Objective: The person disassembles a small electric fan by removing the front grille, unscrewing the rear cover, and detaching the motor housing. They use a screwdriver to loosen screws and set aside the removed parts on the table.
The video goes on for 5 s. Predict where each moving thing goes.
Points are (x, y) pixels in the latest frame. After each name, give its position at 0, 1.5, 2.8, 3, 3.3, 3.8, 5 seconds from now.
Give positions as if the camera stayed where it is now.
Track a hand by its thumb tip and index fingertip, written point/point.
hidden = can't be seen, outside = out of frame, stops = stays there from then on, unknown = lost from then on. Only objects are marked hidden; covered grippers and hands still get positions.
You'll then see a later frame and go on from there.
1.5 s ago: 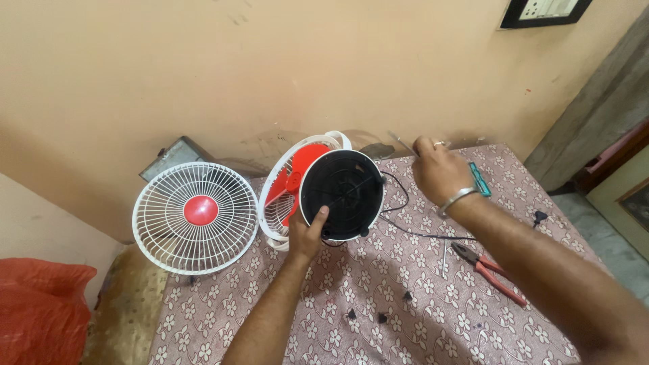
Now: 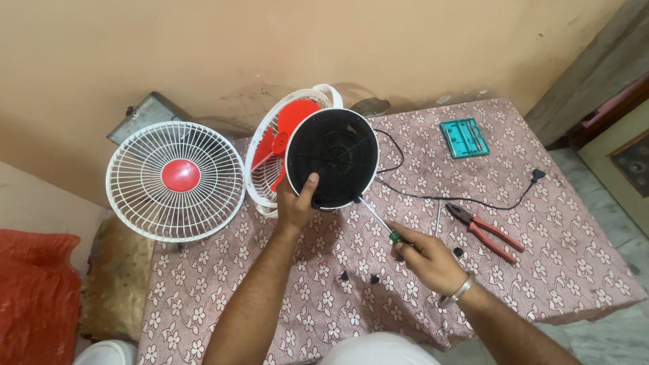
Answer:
round black base cover: (332, 159) (348, 171) (338, 164) (338, 164) (338, 164) (336, 164) (334, 159)
green-handled screwdriver: (390, 232) (399, 234) (398, 230) (401, 228) (401, 224) (398, 224) (359, 203)
left hand: (314, 174)/(308, 158) (333, 186)/(324, 171) (322, 181)/(315, 166) (322, 181)/(315, 168) (322, 182)/(315, 167) (321, 182)/(315, 169) (317, 179)/(310, 163)
right hand: (399, 247)/(389, 222) (407, 244)/(402, 229) (399, 236)/(401, 224) (395, 236)/(401, 217) (400, 231)/(407, 213) (390, 229)/(400, 214) (357, 206)/(360, 190)

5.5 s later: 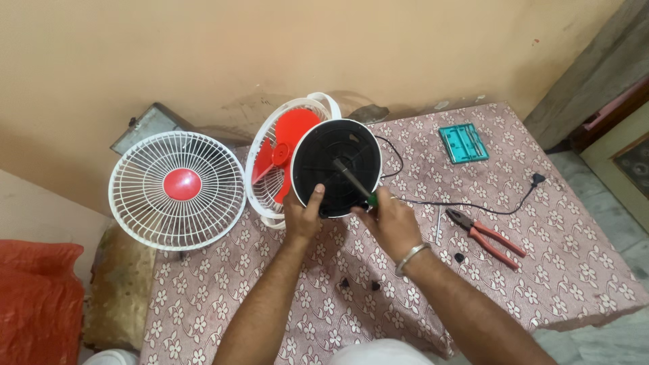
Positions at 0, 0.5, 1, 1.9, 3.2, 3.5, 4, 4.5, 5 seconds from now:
green-handled screwdriver: (365, 194) (375, 217) (369, 240) (378, 211) (378, 216) (387, 209) (408, 240) (370, 247) (366, 249)
small black rubber foot: hidden (364, 205) (363, 205) (367, 199) (367, 201) (370, 197) (376, 219) (382, 243) (382, 243)
left hand: (321, 187)/(314, 173) (320, 187)/(312, 172) (319, 186)/(314, 172) (318, 181)/(321, 173) (312, 182)/(315, 172) (309, 181)/(313, 174) (308, 180)/(311, 172) (314, 180)/(320, 180) (318, 186)/(323, 182)
right hand: (359, 217)/(374, 209) (353, 219)/(372, 211) (359, 214)/(369, 211) (363, 202)/(374, 202) (361, 210)/(373, 207) (368, 203)/(378, 207) (391, 246)/(401, 248) (384, 265)/(376, 254) (376, 262)/(373, 252)

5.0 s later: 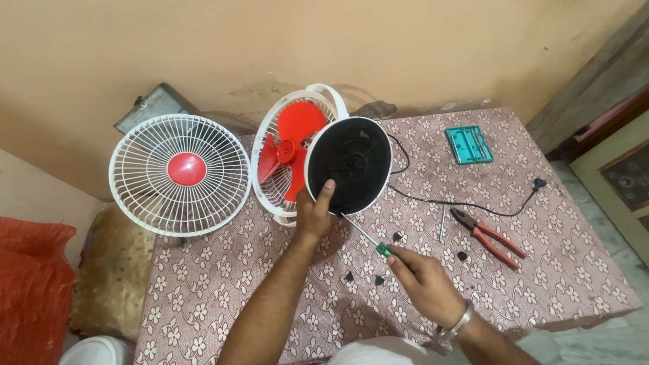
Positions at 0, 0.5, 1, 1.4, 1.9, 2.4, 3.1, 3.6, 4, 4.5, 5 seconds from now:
white fan with red blades: (302, 155) (303, 158) (307, 157) stops
round black base cover: (349, 165) (353, 168) (356, 169) (358, 169) (363, 173) (360, 168) stops
green-handled screwdriver: (378, 246) (384, 236) (384, 236) (387, 234) (389, 238) (389, 233) (383, 228) stops
small black rubber foot: (340, 213) (344, 216) (346, 215) stops
left hand: (331, 182)/(334, 178) (338, 186)/(334, 178) (341, 186)/(333, 176) (343, 186)/(334, 173) (345, 189)/(343, 176) (341, 186)/(342, 175) stops
right hand: (389, 260)/(384, 250) (391, 250)/(398, 246) (390, 236)/(393, 250) (388, 244)/(390, 229) (387, 244)/(387, 235) (390, 240)/(396, 240) (386, 242)/(392, 232) (386, 242)/(400, 235) (383, 239)/(397, 235) (382, 240)/(393, 232) (386, 241)/(392, 229)

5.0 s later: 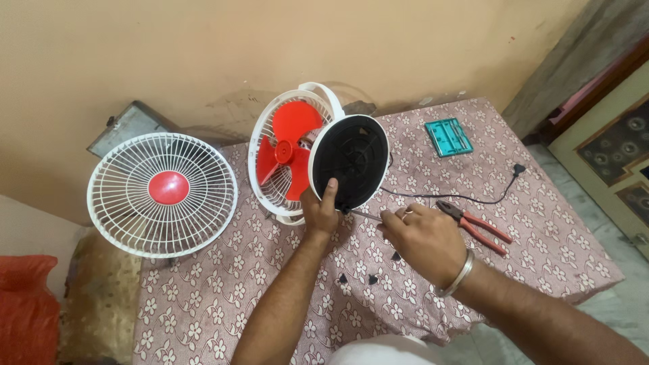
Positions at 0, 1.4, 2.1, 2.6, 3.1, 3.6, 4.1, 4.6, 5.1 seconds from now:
green-handled screwdriver: (378, 219) (382, 219) (376, 215) (376, 215) (373, 214) (406, 222) (351, 210) (342, 209) (344, 214)
small black rubber foot: (345, 210) (345, 209) (345, 208) (344, 208) (344, 208) (342, 211) (340, 211) (337, 212) (344, 226)
left hand: (333, 180)/(332, 169) (333, 179)/(334, 170) (332, 178)/(331, 167) (331, 177)/(327, 163) (330, 176)/(329, 165) (331, 177)/(330, 167) (326, 177)/(331, 180) (320, 179)/(322, 188) (319, 179)/(324, 182)
right hand: (382, 231)/(388, 219) (387, 230)/(398, 225) (387, 229)/(386, 218) (386, 223)/(381, 212) (386, 226)/(383, 210) (388, 230)/(405, 231) (341, 217)/(346, 206) stops

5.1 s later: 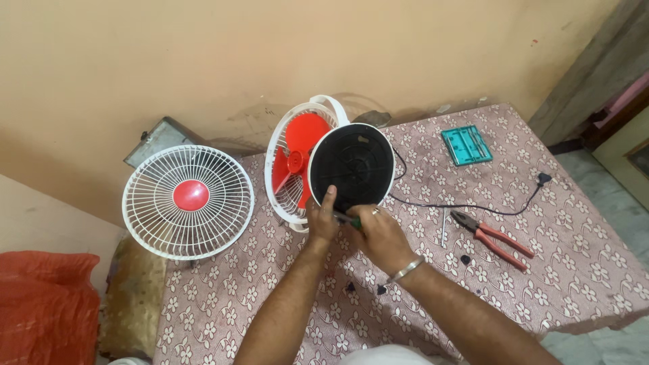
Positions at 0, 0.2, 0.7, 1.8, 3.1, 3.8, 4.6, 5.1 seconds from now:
white fan with red blades: (307, 162) (307, 162) (307, 158) (301, 164) (327, 165) (332, 164) stops
round black base cover: (352, 168) (353, 167) (352, 166) (342, 179) (403, 214) (473, 251) (498, 218) (467, 216)
green-handled screwdriver: (352, 221) (346, 212) (406, 211) (385, 165) hidden (503, 221) (526, 232) (495, 228)
small black rubber foot: (353, 235) (356, 241) (364, 256) stops
left hand: (329, 187)/(336, 189) (331, 187)/(337, 196) (331, 183)/(331, 177) (294, 194)/(313, 177) (296, 189)/(311, 173) (291, 184)/(309, 168) (288, 179)/(303, 163) (285, 181)/(301, 164)
right hand: (348, 225)/(354, 212) (347, 232)/(353, 210) (388, 222)/(396, 231) (389, 174)/(392, 165) (419, 184)/(408, 179) (499, 237)/(475, 228) (516, 240)/(509, 232) (486, 233)/(482, 225)

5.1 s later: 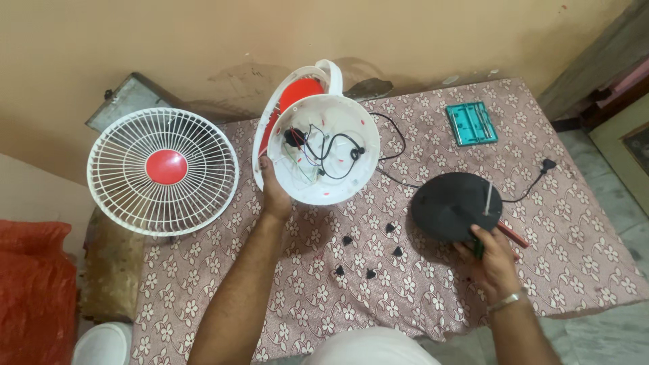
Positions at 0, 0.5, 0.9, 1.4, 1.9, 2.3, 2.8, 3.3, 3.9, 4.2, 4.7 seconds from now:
round black base cover: (456, 207) (420, 165) (419, 169) (420, 165) (419, 170) (414, 176) (413, 186) stops
green-handled screwdriver: (484, 221) (440, 181) (440, 191) (446, 185) (445, 200) (438, 222) (446, 233) (435, 222) (399, 235) (398, 238) (452, 246)
left hand: (258, 158)/(281, 137) (260, 155)/(281, 137) (259, 153)/(281, 140) (260, 155)/(281, 140) (261, 156)/(280, 143) (259, 157)/(281, 139) (259, 154)/(279, 144) (265, 158)/(287, 142) (283, 167)/(298, 127) (279, 166)/(301, 128) (270, 139)/(286, 136)
right hand: (474, 226)/(471, 216) (433, 177)/(427, 179) (439, 189)/(436, 198) (447, 184)/(441, 202) (454, 190)/(442, 210) (435, 192)/(427, 196) (439, 228)/(440, 222) (419, 229)/(420, 220) (386, 226)/(380, 218) (390, 225)/(384, 212) (444, 240)/(444, 232)

